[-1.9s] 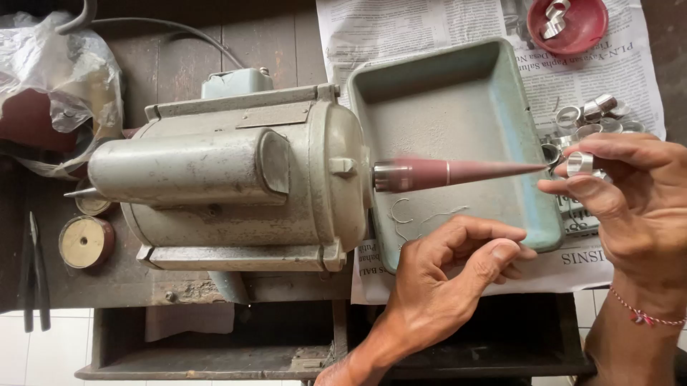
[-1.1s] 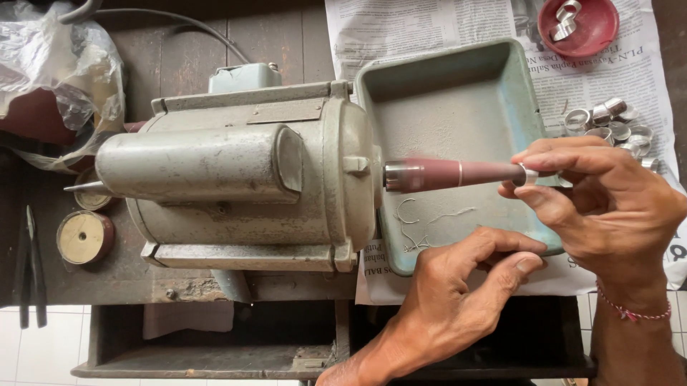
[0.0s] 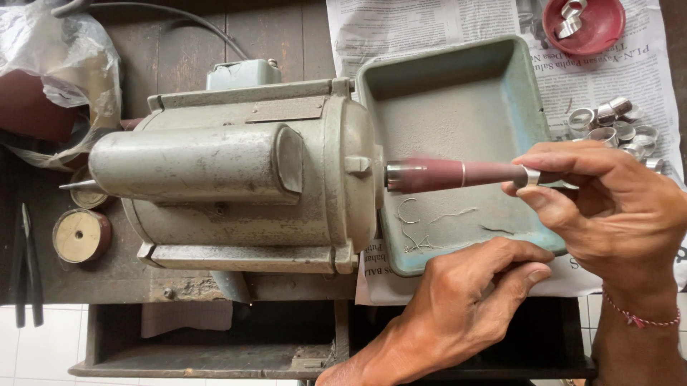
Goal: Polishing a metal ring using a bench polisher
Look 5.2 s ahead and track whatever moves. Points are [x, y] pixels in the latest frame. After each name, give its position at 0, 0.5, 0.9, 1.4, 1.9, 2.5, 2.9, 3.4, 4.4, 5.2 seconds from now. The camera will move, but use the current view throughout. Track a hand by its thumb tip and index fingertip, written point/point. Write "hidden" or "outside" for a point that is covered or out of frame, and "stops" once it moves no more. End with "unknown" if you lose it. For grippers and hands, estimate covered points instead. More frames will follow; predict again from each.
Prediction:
wide silver ring: [529, 177] [518, 173] [517, 174] [528, 176] [558, 176] [550, 177] [538, 175] [536, 178] [589, 168] [524, 174]
right hand: [524, 185]/[537, 162] [514, 176]/[522, 159] [513, 174]/[514, 164] [513, 182]/[534, 164] [537, 180]/[558, 166] [534, 179]/[554, 165] [526, 175]/[541, 169] [528, 178]/[540, 164] [576, 169]/[592, 151] [530, 163]/[536, 156]

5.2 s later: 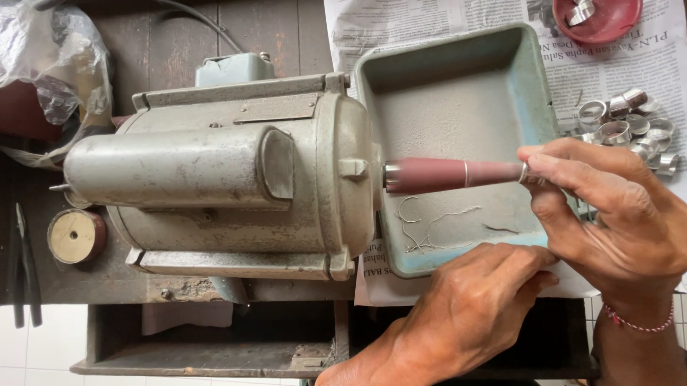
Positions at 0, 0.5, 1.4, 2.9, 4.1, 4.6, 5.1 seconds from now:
wide silver ring: [530, 175] [537, 176] [570, 237] [525, 225] [527, 227] [570, 179] [563, 174]
left hand: [539, 273]/[554, 261] [536, 273]/[554, 260] [543, 256]/[555, 230] [520, 239]/[521, 227] [507, 234]/[511, 219] [515, 242]/[515, 226] [515, 243]/[519, 231]
right hand: [537, 162]/[544, 156] [537, 166]/[541, 149] [564, 253]/[566, 221] [539, 241]/[555, 211] [524, 237]/[536, 206] [553, 191]/[565, 165] [539, 185]/[554, 160]

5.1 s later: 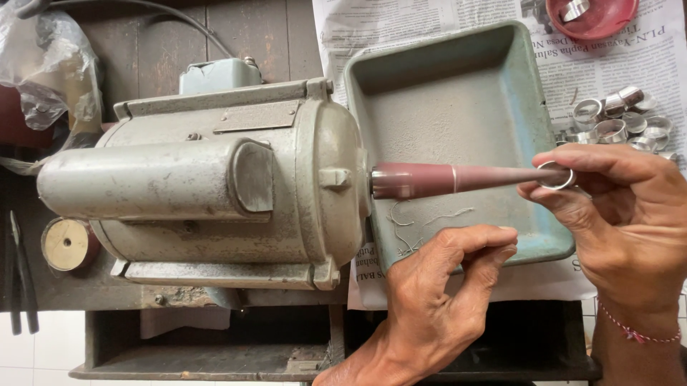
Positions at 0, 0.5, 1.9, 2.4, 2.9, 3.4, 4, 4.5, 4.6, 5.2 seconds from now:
wide silver ring: [555, 175] [548, 179] [546, 170] [558, 174] [549, 170] [540, 175] [545, 175] [543, 174] [548, 174] [542, 178]
left hand: [504, 247]/[507, 235] [505, 250]/[508, 235] [518, 259]/[523, 245] [516, 261]/[524, 248] [522, 263]/[522, 250] [518, 260]/[523, 249] [518, 260]/[520, 252] [520, 260]/[522, 251] stops
right hand: [531, 186]/[546, 160] [531, 194]/[556, 171] [528, 169]/[554, 178] [536, 185]/[563, 182] [547, 178]/[561, 181] [525, 176]/[539, 171] [535, 182]/[554, 169] [532, 180]/[546, 168] [538, 180]/[557, 166] [527, 184]/[549, 159]

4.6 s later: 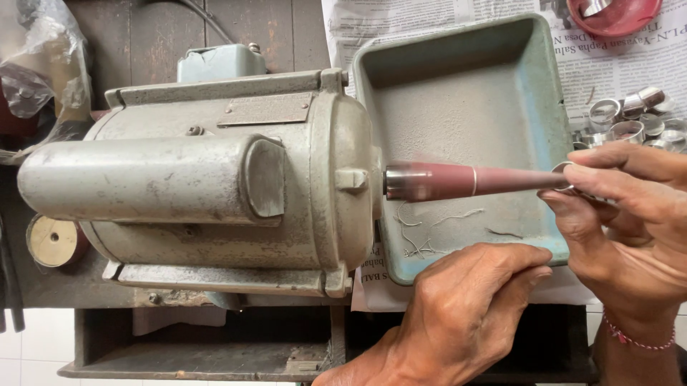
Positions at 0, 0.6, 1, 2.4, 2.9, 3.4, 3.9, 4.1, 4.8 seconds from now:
wide silver ring: [565, 177] [560, 182] [560, 187] [560, 177] [557, 190] [550, 187] [562, 184] [556, 178] [545, 183]
right hand: [553, 184]/[574, 169] [543, 187]/[569, 163] [540, 197]/[570, 184] [543, 182]/[570, 176] [547, 200]/[576, 184] [542, 195]/[570, 177] [550, 194]/[579, 175] [547, 189]/[571, 178] [539, 197]/[565, 183]

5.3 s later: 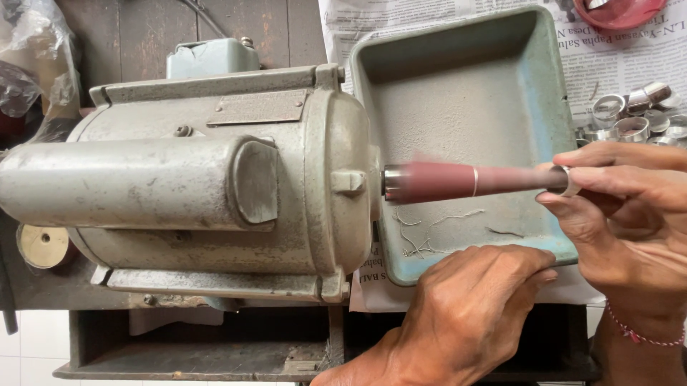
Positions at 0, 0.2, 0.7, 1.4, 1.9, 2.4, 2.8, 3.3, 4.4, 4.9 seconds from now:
right hand: [547, 182]/[576, 179] [559, 188]/[581, 171] [550, 190]/[583, 181] [543, 197]/[563, 173] [546, 190]/[576, 185] [549, 191]/[590, 191] [554, 198]/[592, 185] [560, 195]/[602, 183] [554, 188]/[594, 181] [550, 179]/[600, 169]

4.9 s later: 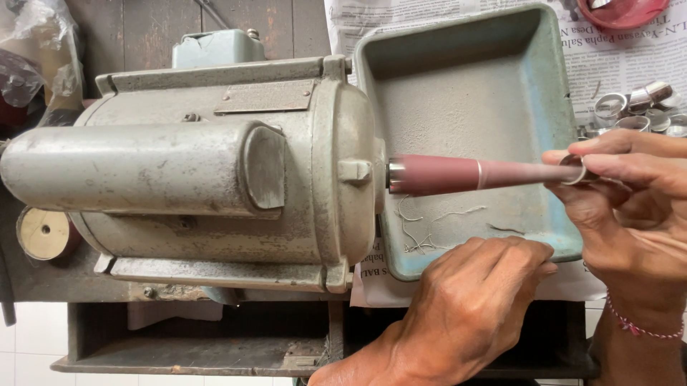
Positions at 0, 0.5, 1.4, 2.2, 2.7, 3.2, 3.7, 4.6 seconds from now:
wide silver ring: [573, 169] [636, 179] [614, 176] [566, 170] [566, 172] [568, 175] [572, 179] [589, 173]
left hand: [538, 262]/[543, 260] [531, 262]/[548, 260] [536, 263]/[546, 263] [533, 266]/[549, 266] [544, 267]/[546, 268] [541, 268]/[545, 270] [547, 272]/[538, 271] [549, 272]/[539, 273]
right hand: [552, 176]/[602, 166] [613, 184]/[652, 156] [603, 194]/[650, 161] [553, 179]/[594, 161] [551, 182]/[576, 155] [561, 182]/[573, 157] [584, 174]/[563, 156] [589, 173]/[571, 151]

